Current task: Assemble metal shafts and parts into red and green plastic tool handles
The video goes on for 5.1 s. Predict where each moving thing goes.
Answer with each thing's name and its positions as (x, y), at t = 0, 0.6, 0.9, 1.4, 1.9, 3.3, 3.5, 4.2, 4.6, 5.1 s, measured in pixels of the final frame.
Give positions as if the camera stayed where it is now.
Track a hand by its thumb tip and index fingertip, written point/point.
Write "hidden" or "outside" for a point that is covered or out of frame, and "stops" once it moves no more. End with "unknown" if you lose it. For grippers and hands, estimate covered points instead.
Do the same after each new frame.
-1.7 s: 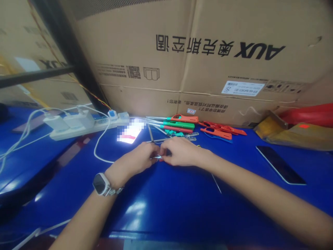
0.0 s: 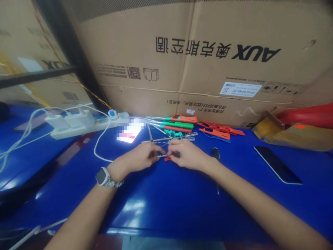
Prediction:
red lighter handle with green trigger: (172, 157) (174, 156) (176, 156) (176, 157) (177, 157) (179, 158) (179, 155) stops
silver metal shaft: (160, 156) (160, 157) (161, 157) (162, 155) (161, 156) (162, 158) (162, 158) (131, 153) (131, 154) (138, 153)
left hand: (158, 157)/(166, 155) (160, 160)/(165, 160) (161, 159)/(166, 156) (164, 157)/(167, 157) (167, 158)/(171, 145) (168, 158)/(171, 154) (168, 158)/(171, 156) (167, 154)/(169, 156) (165, 153)/(166, 156) (174, 155)/(173, 148)
right hand: (171, 155)/(169, 159) (172, 160)/(165, 158) (178, 157)/(172, 152) (175, 156)/(172, 156) (172, 157)/(171, 155) (174, 159)/(170, 157) (182, 160)/(174, 150) (176, 161)/(172, 153) (176, 158)/(172, 149) (187, 148)/(180, 146)

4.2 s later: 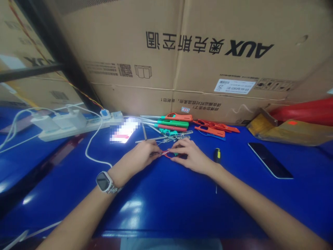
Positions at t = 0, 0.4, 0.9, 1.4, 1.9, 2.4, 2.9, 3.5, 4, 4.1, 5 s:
silver metal shaft: (124, 154) (124, 154) (131, 153) (135, 151) (136, 150) (136, 150) (134, 150) (134, 152) (136, 150) (136, 150) (127, 155)
left hand: (161, 154)/(164, 156) (160, 152)/(161, 156) (169, 154)/(168, 147) (169, 153)/(170, 151) (168, 153)/(169, 152) (167, 152)/(169, 149) (168, 156)/(168, 155) (168, 155)/(172, 156) (167, 155)/(171, 156) (165, 154)/(169, 154) (161, 153)/(163, 155)
right hand: (171, 160)/(167, 153) (170, 158)/(166, 148) (182, 147)/(175, 145) (180, 147)/(178, 147) (185, 149)/(180, 147) (183, 154)/(180, 152) (185, 155)/(180, 150) (184, 156)/(179, 151) (174, 156)/(173, 156) (173, 156)/(174, 157) (171, 158)/(174, 159)

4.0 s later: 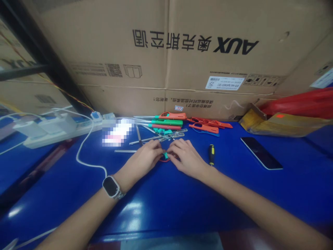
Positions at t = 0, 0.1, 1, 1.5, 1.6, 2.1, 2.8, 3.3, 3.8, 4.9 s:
red lighter handle with green trigger: (167, 156) (166, 156) (166, 156) (168, 154) (168, 154) (171, 154) (171, 150) stops
silver metal shaft: (130, 151) (130, 151) (121, 157) (123, 156) (127, 155) (129, 157) (126, 153) stops
red plastic handle half: (206, 128) (206, 128) (206, 128) (206, 128) (206, 128) (206, 128) (206, 128) (206, 128) (203, 126) (175, 138)
left hand: (161, 154)/(165, 156) (160, 154)/(163, 154) (156, 153)/(158, 155) (162, 156)/(159, 155) (165, 157)/(164, 154) (169, 160)/(169, 154) (172, 139)/(171, 140) (195, 126)/(198, 126) (192, 123)/(194, 124) (165, 135)/(163, 131)
right hand: (168, 155)/(167, 155) (168, 155)/(168, 156) (165, 158)/(169, 158) (165, 158)/(169, 156) (166, 158)/(168, 154) (177, 164)/(174, 149) (186, 145)/(179, 138) (212, 130)/(207, 126) (208, 132)/(206, 125) (173, 145)/(175, 137)

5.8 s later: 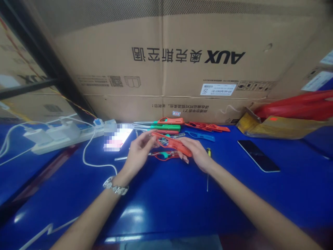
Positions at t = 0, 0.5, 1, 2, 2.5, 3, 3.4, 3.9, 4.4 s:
silver metal shaft: (125, 158) (125, 158) (125, 158) (125, 158) (125, 158) (144, 156) stops
red plastic handle half: (173, 144) (194, 141) (200, 144) stops
red plastic handle half: (204, 126) (204, 126) (213, 125) (191, 140) (171, 149) (168, 153) stops
left hand: (158, 137)/(158, 131) (179, 135)/(179, 135) (204, 126)/(205, 123) (182, 142)/(183, 136) (154, 144)/(156, 143) (149, 157)/(155, 151) (147, 157)/(150, 153) (148, 156)/(150, 154) (153, 154)/(154, 153)
right hand: (181, 139)/(172, 142) (199, 144)/(196, 138) (220, 130)/(215, 123) (195, 146)/(190, 138) (172, 155)/(169, 146) (171, 158)/(166, 148) (173, 157)/(169, 151) (172, 160)/(167, 152) (171, 159)/(167, 153)

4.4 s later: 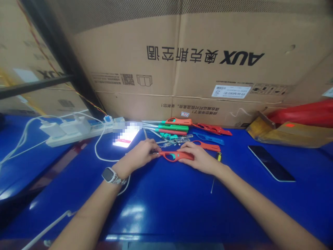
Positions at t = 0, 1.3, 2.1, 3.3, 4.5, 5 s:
red lighter handle with green trigger: (176, 157) (177, 157) (178, 156) (178, 145) (174, 143) (177, 147)
silver metal shaft: (151, 154) (156, 153) (139, 153) (151, 124) (162, 115) (164, 107)
red plastic handle half: (177, 156) (179, 155) (181, 154) (182, 144) (177, 142) (180, 145)
left hand: (160, 154)/(161, 153) (164, 156)/(164, 153) (172, 153)/(166, 153) (165, 139)/(156, 133) (167, 124)/(175, 128) unknown
right hand: (179, 160)/(175, 154) (181, 161)/(182, 155) (181, 157)/(183, 153) (186, 150)/(185, 150) (180, 148)/(173, 146) (178, 155)/(177, 151)

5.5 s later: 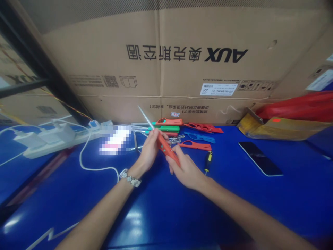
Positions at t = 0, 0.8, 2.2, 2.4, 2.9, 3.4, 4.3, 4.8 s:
red lighter handle with green trigger: (168, 149) (167, 148) (166, 151) (166, 151) (166, 151) (142, 161) (122, 172) (142, 159)
silver metal shaft: (146, 118) (138, 114) (194, 131) (193, 130) (192, 132) (168, 121) (147, 128) (168, 142)
red plastic handle half: (168, 149) (167, 148) (167, 151) (167, 150) (167, 150) (142, 161) (122, 172) (143, 158)
right hand: (167, 158)/(169, 159) (167, 155)/(168, 157) (181, 135)/(181, 141) (179, 135)/(180, 141) (177, 138)/(178, 144) (178, 141)/(177, 147) (154, 137)/(154, 136) (188, 127)/(188, 126)

